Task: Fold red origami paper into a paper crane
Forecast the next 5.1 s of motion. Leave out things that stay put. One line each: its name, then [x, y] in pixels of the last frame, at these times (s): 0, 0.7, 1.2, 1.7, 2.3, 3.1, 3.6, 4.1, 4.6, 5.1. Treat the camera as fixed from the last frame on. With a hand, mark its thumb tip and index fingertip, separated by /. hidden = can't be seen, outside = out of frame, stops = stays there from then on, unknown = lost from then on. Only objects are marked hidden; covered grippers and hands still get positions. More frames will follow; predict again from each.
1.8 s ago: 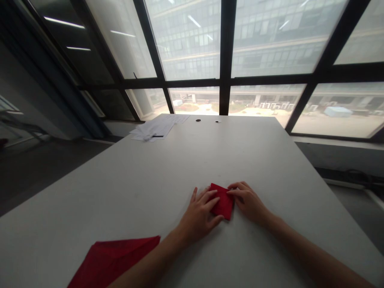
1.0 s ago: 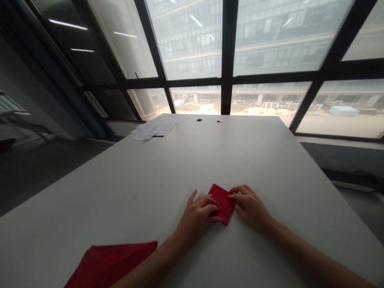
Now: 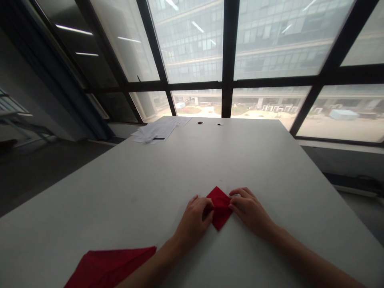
small folded red origami paper: [219, 208] [219, 207] [216, 200] stops
left hand: [211, 212]/[214, 208] [212, 211]/[219, 209] [225, 231]/[224, 204] [220, 222]/[219, 199] [217, 219]/[216, 200] [209, 209]/[202, 191] [220, 222]/[222, 203] [219, 221]/[225, 206] stops
right hand: [231, 204]/[230, 208] [233, 210]/[221, 207] [230, 211]/[222, 207] [230, 212]/[222, 207] [232, 213]/[223, 207] [224, 227]/[221, 203] [235, 210]/[225, 197] [242, 207]/[229, 208] [247, 187]/[240, 192] [247, 183]/[237, 192]

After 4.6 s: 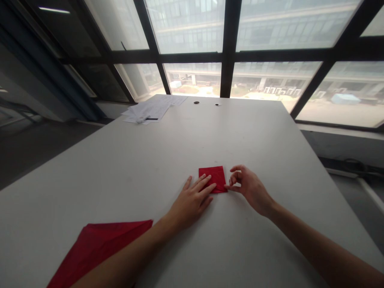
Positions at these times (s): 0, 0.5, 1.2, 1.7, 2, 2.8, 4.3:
left hand: [212, 198]/[217, 186] [212, 198]/[217, 185] [212, 198]/[218, 185] [212, 197]/[211, 179] [209, 192]/[203, 171] [212, 198]/[212, 183] [204, 186]/[202, 182]
right hand: [241, 168]/[233, 173] [241, 164]/[230, 173] [228, 185]/[222, 184] [228, 191]/[216, 195] [229, 192]/[217, 195] [229, 189]/[215, 186] [227, 195]/[213, 194]

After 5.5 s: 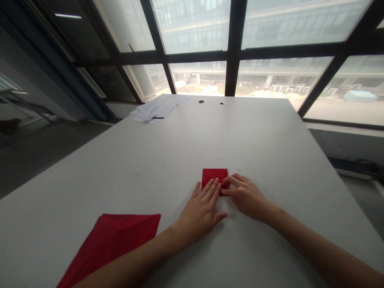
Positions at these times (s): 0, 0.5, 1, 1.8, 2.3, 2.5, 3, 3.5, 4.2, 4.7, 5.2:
small folded red origami paper: [215, 182] [216, 182] [217, 182] [216, 181] [216, 181] [216, 182] [217, 182] [220, 181] [224, 186] stops
left hand: [229, 216]/[225, 186] [215, 194]/[205, 172] [223, 206]/[219, 182] [224, 207]/[219, 182] unknown
right hand: [230, 193]/[219, 194] [231, 193]/[220, 195] [233, 186]/[224, 187] [236, 188]/[233, 181] [238, 182]/[231, 180] [234, 185]/[219, 183] [233, 185]/[219, 183] [240, 180]/[231, 169] [232, 181]/[227, 169] [233, 175]/[231, 172] [230, 178]/[231, 172]

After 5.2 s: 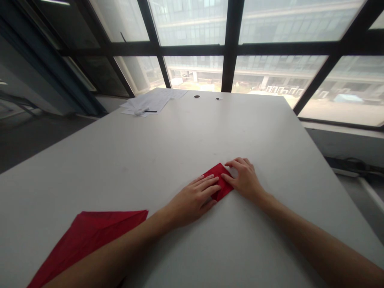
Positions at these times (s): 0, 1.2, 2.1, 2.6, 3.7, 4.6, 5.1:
small folded red origami paper: [218, 181] [219, 181] [218, 182] [220, 183] [223, 188] [218, 182] [215, 187]
left hand: [216, 201]/[224, 189] [215, 205]/[227, 192] [208, 218]/[221, 205] [212, 203]/[221, 194] [215, 186]/[215, 166] [208, 181]/[210, 171] [213, 191]/[214, 180]
right hand: [224, 173]/[225, 167] [224, 176]/[219, 167] [224, 176]/[220, 167] [230, 169]/[226, 164] [225, 187]/[224, 173] [221, 177]/[226, 162] [226, 176]/[222, 170]

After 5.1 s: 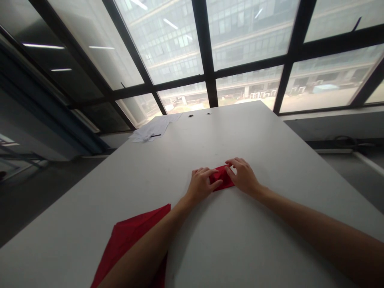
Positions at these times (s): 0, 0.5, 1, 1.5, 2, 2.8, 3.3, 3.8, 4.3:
left hand: [220, 181]/[219, 173] [218, 179]/[217, 170] [209, 176]/[216, 167] [211, 175]/[214, 170] [206, 173]/[212, 169] [214, 177]/[216, 175] [214, 180]/[219, 182] [213, 177]/[214, 178] [210, 173]/[212, 172]
right hand: [228, 167]/[224, 163] [230, 175]/[224, 175] [235, 176]/[228, 181] [221, 183]/[220, 184] [221, 182]/[220, 185] [225, 176]/[223, 180] [226, 172]/[225, 177] [228, 175]/[225, 176] [230, 171]/[225, 172]

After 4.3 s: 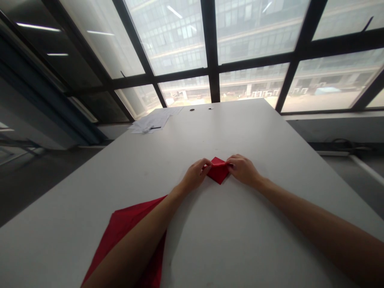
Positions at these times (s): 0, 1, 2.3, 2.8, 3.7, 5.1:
small folded red origami paper: [218, 170] [219, 173] [220, 177] [216, 183] [217, 181] [220, 182]
left hand: [210, 167]/[212, 166] [209, 167]/[213, 164] [212, 165]/[210, 173] [211, 166]/[212, 158] [216, 176]/[222, 171] [220, 182]/[225, 173]
right hand: [229, 166]/[225, 167] [226, 167]/[224, 167] [227, 160]/[220, 158] [222, 172]/[215, 161] [224, 171]/[219, 169] [229, 166]/[224, 162]

